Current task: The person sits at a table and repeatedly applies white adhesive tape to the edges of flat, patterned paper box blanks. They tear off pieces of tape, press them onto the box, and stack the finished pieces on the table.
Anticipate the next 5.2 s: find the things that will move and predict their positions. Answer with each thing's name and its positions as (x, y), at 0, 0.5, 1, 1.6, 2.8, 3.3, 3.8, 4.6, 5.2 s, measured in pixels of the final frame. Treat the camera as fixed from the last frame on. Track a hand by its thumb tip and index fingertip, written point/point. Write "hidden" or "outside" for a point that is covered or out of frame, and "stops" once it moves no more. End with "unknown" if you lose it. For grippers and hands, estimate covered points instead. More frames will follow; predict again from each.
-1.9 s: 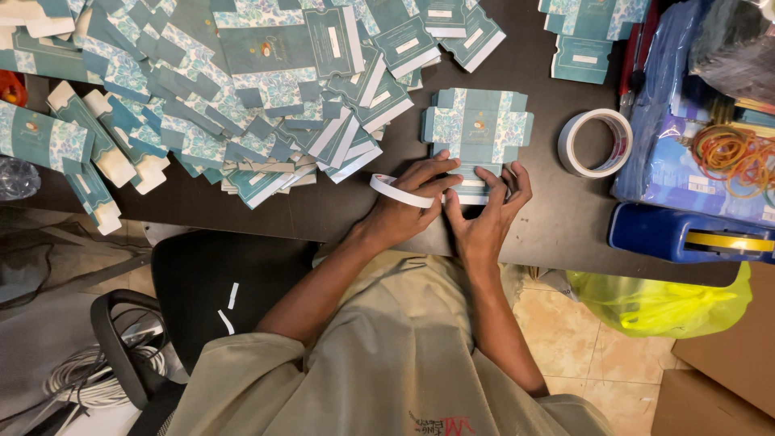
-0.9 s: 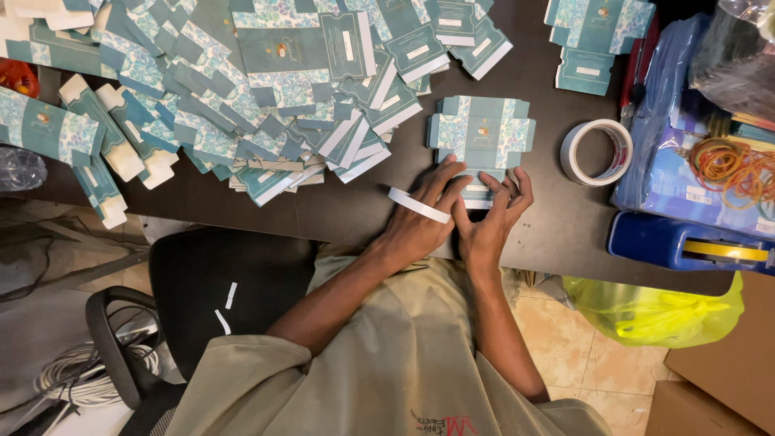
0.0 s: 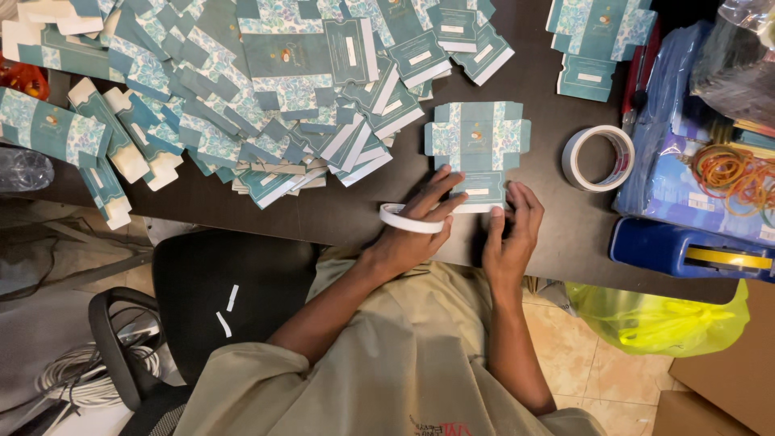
white tape roll: (412, 218) (429, 230) (408, 224) (386, 204) (399, 224) (419, 219) (431, 210) (445, 213) (448, 211)
teal patterned box blank: (477, 148) (479, 155) (507, 158) (542, 143) (354, 33) stops
left hand: (449, 217)/(468, 197) (479, 223)/(473, 217) (464, 233)/(465, 212) (441, 203)/(426, 205) (424, 220)/(459, 178) (473, 209)/(473, 204) (472, 200)/(468, 193) (475, 200)/(474, 203) (473, 200)/(473, 204)
right hand: (499, 206)/(513, 183) (528, 220)/(508, 209) (517, 215)/(512, 211) (530, 205)/(525, 206) (477, 222)/(457, 210) (504, 213)/(512, 197) (500, 213)/(512, 203) (513, 202)/(504, 199) (506, 201)/(505, 199)

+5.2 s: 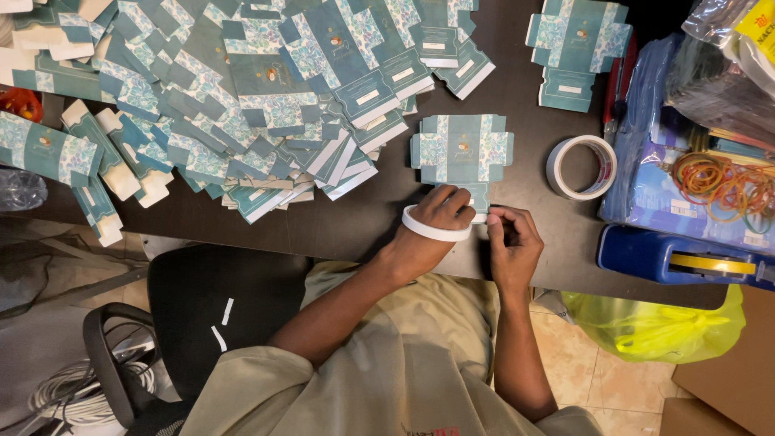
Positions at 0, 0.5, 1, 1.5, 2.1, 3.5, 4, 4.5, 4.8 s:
white tape roll: (436, 224) (435, 223) (396, 210) (395, 213) (395, 215) (403, 218) (395, 217) (414, 231) (405, 232)
teal patterned box blank: (463, 156) (463, 156) (463, 156) (463, 156) (463, 156) (461, 160) (462, 165) (474, 177) (482, 177)
left hand: (460, 212)/(461, 217) (460, 212)/(461, 215) (437, 206)/(447, 195) (434, 208)/(449, 196) (432, 208)/(449, 196) (427, 225)/(448, 195) (421, 228)/(450, 199) (434, 254)/(457, 216) (430, 249)/(461, 221)
right hand: (493, 213)/(492, 211) (499, 210)/(492, 209) (488, 210)/(493, 210) (488, 210)/(493, 210) (488, 211)/(493, 211) (437, 211)/(460, 184) (506, 212)/(503, 193) (493, 233)/(505, 226) (511, 226)/(508, 221)

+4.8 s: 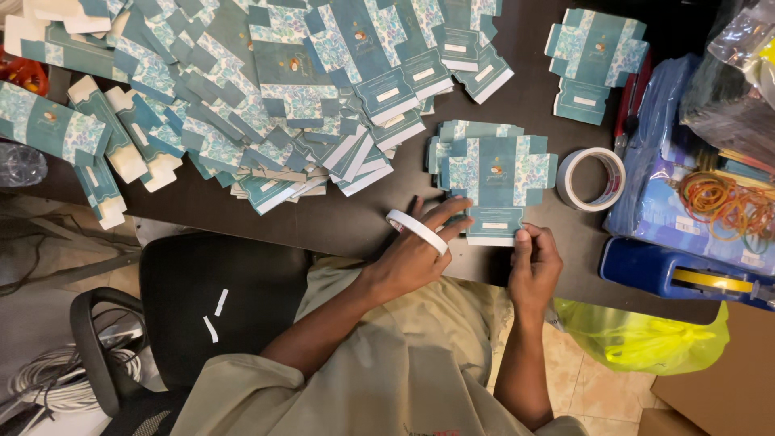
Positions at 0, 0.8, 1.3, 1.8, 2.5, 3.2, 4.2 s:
white tape roll: (417, 230) (373, 228) (351, 218) (384, 229) (282, 226) (234, 217) (422, 229)
teal patterned box blank: (498, 180) (446, 164) (312, 145) (301, 217) (323, 224) (315, 90) (315, 90)
left hand: (440, 249)/(474, 223) (426, 229)/(432, 217) (370, 197)/(375, 172) (432, 229)/(442, 203) (319, 194)/(309, 169) (265, 167)/(196, 123) (431, 217)/(460, 194)
right hand: (521, 230)/(518, 225) (487, 206)/(483, 209) (475, 217)/(467, 202) (441, 240)/(425, 230) (429, 242)/(418, 232) (435, 242)/(423, 233) (459, 250)/(458, 230)

